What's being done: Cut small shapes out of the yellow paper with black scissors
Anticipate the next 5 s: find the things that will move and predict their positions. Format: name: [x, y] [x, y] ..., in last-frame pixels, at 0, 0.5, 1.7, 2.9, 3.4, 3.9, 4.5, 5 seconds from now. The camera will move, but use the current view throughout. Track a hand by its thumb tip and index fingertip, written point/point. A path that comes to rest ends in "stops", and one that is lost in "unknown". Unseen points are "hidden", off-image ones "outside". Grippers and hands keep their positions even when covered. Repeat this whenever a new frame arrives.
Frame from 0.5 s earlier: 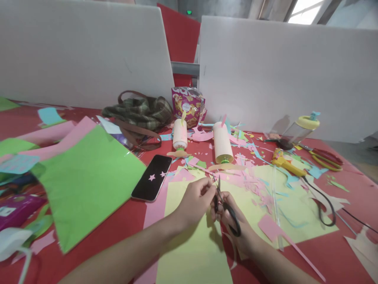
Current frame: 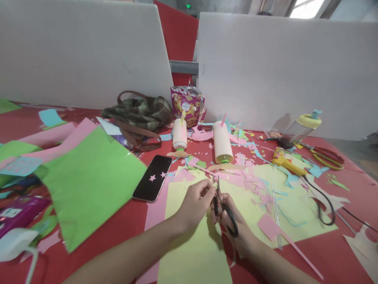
black scissors: [221, 204] [220, 203] [230, 195] [231, 198] [213, 219] stops
small yellow paper piece: [216, 185] [215, 184] [218, 209] [218, 205] [203, 193] [207, 198] stops
left hand: [217, 188]/[212, 199] [215, 186]/[210, 196] [214, 209]/[210, 218] [218, 205]/[214, 219] [203, 192]/[199, 204] [207, 199]/[203, 212] [206, 199]/[203, 212] [206, 201]/[203, 215]
right hand: [225, 211]/[221, 207] [222, 211]/[222, 206] [220, 206]/[233, 195] [219, 204]/[233, 199] [212, 231]/[212, 215] [216, 225]/[211, 217] [216, 225]/[212, 220] [217, 225]/[209, 222]

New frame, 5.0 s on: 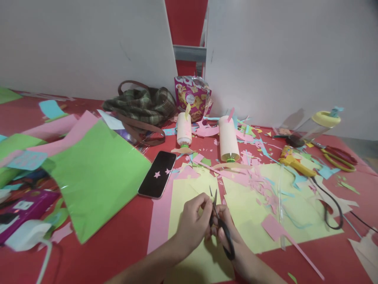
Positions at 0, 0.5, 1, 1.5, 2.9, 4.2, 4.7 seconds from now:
black scissors: [219, 221] [218, 220] [217, 219] [216, 220] [225, 211] [233, 208] [231, 208]
small yellow paper piece: [212, 200] [212, 199] [211, 198] [210, 197] [212, 205] [219, 215] [217, 213]
left hand: [212, 202]/[209, 216] [212, 202]/[207, 215] [210, 199]/[205, 213] [209, 198]/[203, 209] [210, 209]/[204, 218] [214, 211]/[213, 222] [215, 211]/[212, 223]
right hand: [224, 230]/[215, 224] [221, 226]/[215, 223] [221, 225]/[219, 222] [219, 226]/[219, 222] [222, 221]/[229, 213] [220, 217]/[233, 208] [220, 215]/[231, 209]

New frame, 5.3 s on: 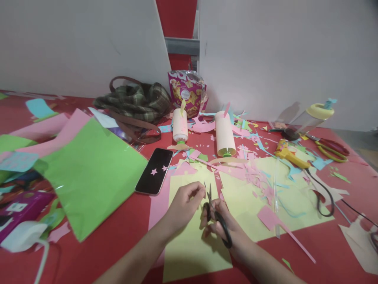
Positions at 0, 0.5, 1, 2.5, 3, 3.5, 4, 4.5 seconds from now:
black scissors: [213, 213] [214, 212] [214, 212] [214, 212] [212, 212] [211, 215] [220, 205] [226, 201]
small yellow paper piece: [206, 190] [208, 192] [209, 192] [207, 192] [205, 191] [203, 191] [207, 198] [214, 210]
left hand: [205, 190]/[202, 202] [207, 193]/[204, 204] [207, 194]/[204, 206] [206, 194]/[203, 204] [204, 193]/[200, 204] [201, 194]/[197, 204] [204, 199]/[201, 209] [210, 212]/[202, 220]
right hand: [218, 225]/[216, 214] [217, 224]/[214, 214] [218, 220]/[216, 214] [219, 219]/[215, 214] [215, 218]/[216, 217] [213, 219]/[216, 218] [213, 213]/[224, 206] [214, 210]/[227, 202]

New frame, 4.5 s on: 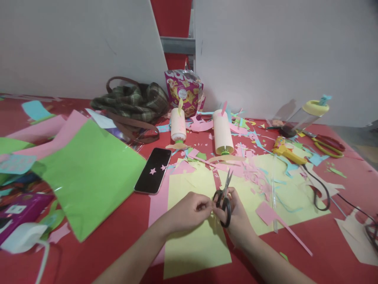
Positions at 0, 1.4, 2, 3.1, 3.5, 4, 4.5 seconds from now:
black scissors: [224, 198] [217, 202] [212, 210] [212, 208] [211, 209] [223, 198] [223, 199]
small yellow paper piece: [213, 207] [205, 192] [206, 190] [206, 190] [205, 188] [209, 203] [213, 206]
left hand: [209, 209]/[200, 217] [204, 192]/[203, 201] [203, 191]/[203, 201] [204, 190]/[202, 200] [203, 190]/[201, 199] [207, 201]/[205, 210] [208, 210]/[204, 219]
right hand: [213, 207]/[225, 199] [214, 212]/[219, 203] [215, 220]/[213, 210] [213, 216]/[215, 210] [213, 216]/[214, 212] [215, 207]/[225, 200] [212, 210]/[226, 199]

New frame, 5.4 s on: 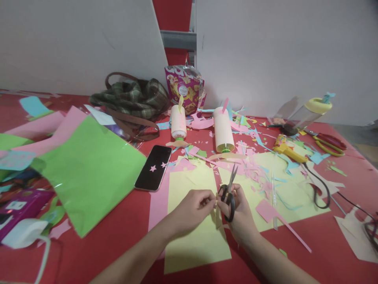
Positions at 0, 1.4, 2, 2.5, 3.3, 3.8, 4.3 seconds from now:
black scissors: [228, 194] [216, 206] [215, 207] [218, 197] [224, 196] [231, 195] [227, 194]
small yellow paper piece: [216, 201] [205, 188] [204, 189] [204, 194] [215, 203] [220, 202] [216, 202]
left hand: [214, 201]/[214, 211] [204, 189]/[203, 198] [202, 190]/[201, 198] [203, 193]/[202, 201] [212, 202]/[212, 210] [220, 202]/[219, 210] [215, 203]/[215, 211]
right hand: [218, 200]/[230, 194] [218, 216]/[214, 201] [213, 212]/[214, 202] [215, 202]/[222, 195] [215, 210]/[227, 194] [220, 202]/[235, 194] [217, 208]/[231, 193]

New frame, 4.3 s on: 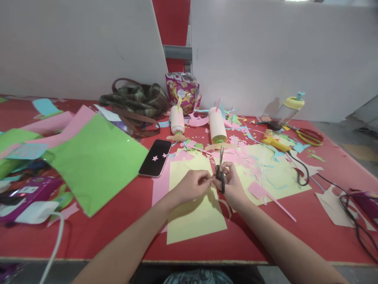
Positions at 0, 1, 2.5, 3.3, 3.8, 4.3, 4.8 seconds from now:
black scissors: [220, 171] [222, 171] [218, 179] [220, 188] stops
small yellow paper piece: [211, 179] [213, 177] [207, 169] [209, 174] stops
left hand: [210, 181]/[211, 188] [212, 178]/[212, 185] [206, 171]/[205, 179] [206, 175]/[204, 182] stops
right hand: [212, 182]/[223, 170] [213, 178]/[225, 169] [219, 183]/[217, 176] [222, 194]/[216, 185] [222, 194]/[216, 185] [220, 193]/[217, 185] [218, 194]/[217, 185]

